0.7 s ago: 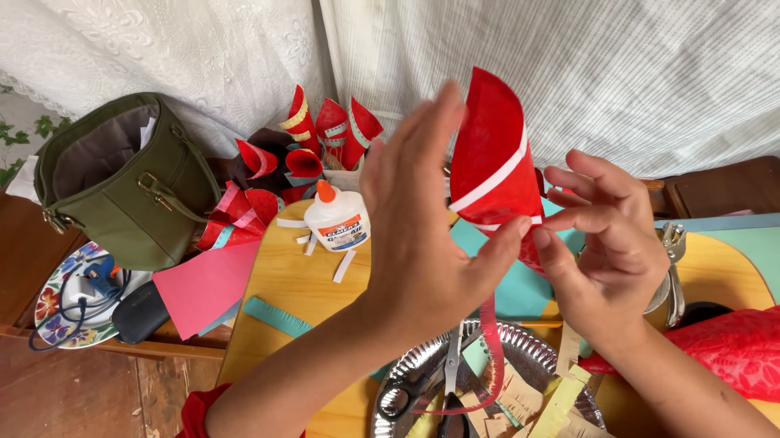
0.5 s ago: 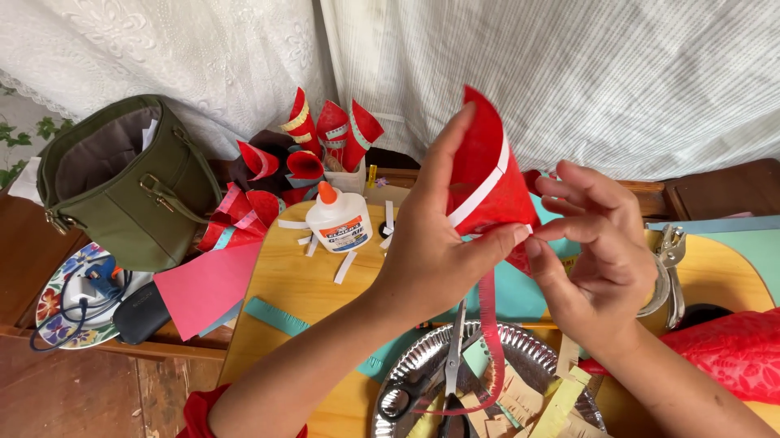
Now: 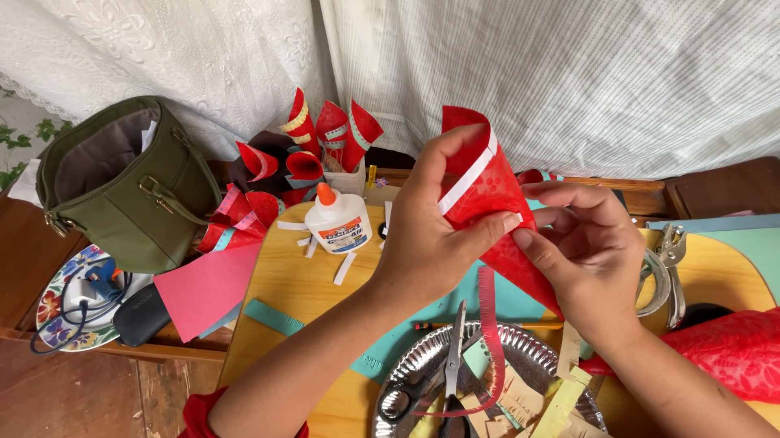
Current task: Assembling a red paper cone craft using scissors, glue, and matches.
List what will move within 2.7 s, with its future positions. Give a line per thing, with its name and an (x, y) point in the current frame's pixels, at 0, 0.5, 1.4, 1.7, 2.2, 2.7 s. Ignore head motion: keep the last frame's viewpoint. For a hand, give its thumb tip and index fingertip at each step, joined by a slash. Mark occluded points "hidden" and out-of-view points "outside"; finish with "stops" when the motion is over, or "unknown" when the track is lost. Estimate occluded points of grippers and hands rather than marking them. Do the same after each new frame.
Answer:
red paper cone with white strips: (502, 209) (504, 195) (519, 213) stops
left hand: (516, 212)/(481, 132) (509, 210)/(509, 207) (508, 217)/(506, 245) (508, 223)/(503, 249) (508, 227)/(501, 252) (506, 225)/(496, 254)
right hand: (522, 233)/(536, 216) (525, 230)/(531, 215) (536, 238)/(538, 235) stops

